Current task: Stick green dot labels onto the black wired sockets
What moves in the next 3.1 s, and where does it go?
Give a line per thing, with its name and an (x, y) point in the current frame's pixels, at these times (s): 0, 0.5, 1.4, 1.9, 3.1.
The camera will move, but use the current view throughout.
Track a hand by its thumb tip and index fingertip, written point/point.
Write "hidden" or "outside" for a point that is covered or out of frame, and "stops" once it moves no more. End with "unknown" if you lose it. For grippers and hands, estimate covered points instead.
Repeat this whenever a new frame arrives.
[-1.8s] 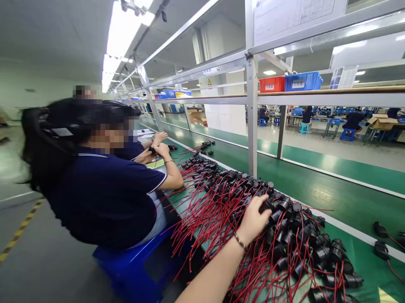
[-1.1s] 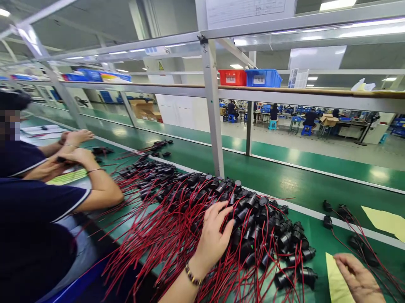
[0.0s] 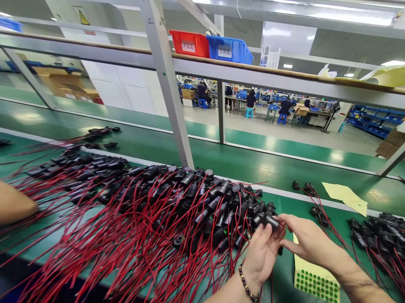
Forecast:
black socket with red wires: (271, 222) (267, 255) (289, 282) (291, 289) (289, 291)
left hand: (270, 222)/(276, 217) (275, 264)/(273, 266) (302, 302)/(294, 286) outside/(292, 293) outside/(290, 294)

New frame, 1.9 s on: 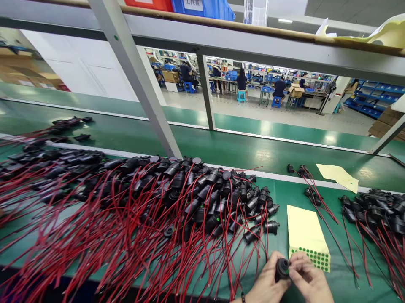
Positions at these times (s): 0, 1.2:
right hand: (290, 270)/(289, 277) (287, 277)/(287, 266)

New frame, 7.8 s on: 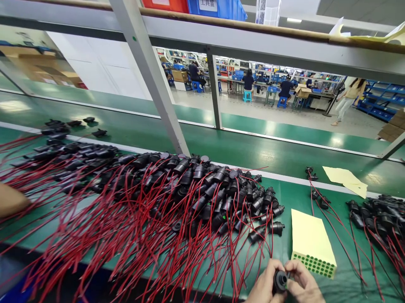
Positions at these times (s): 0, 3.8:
black socket with red wires: (311, 173) (271, 254)
left hand: (287, 298)/(280, 277) (269, 243)/(277, 242)
right hand: (284, 279)/(286, 272) (314, 256)/(309, 258)

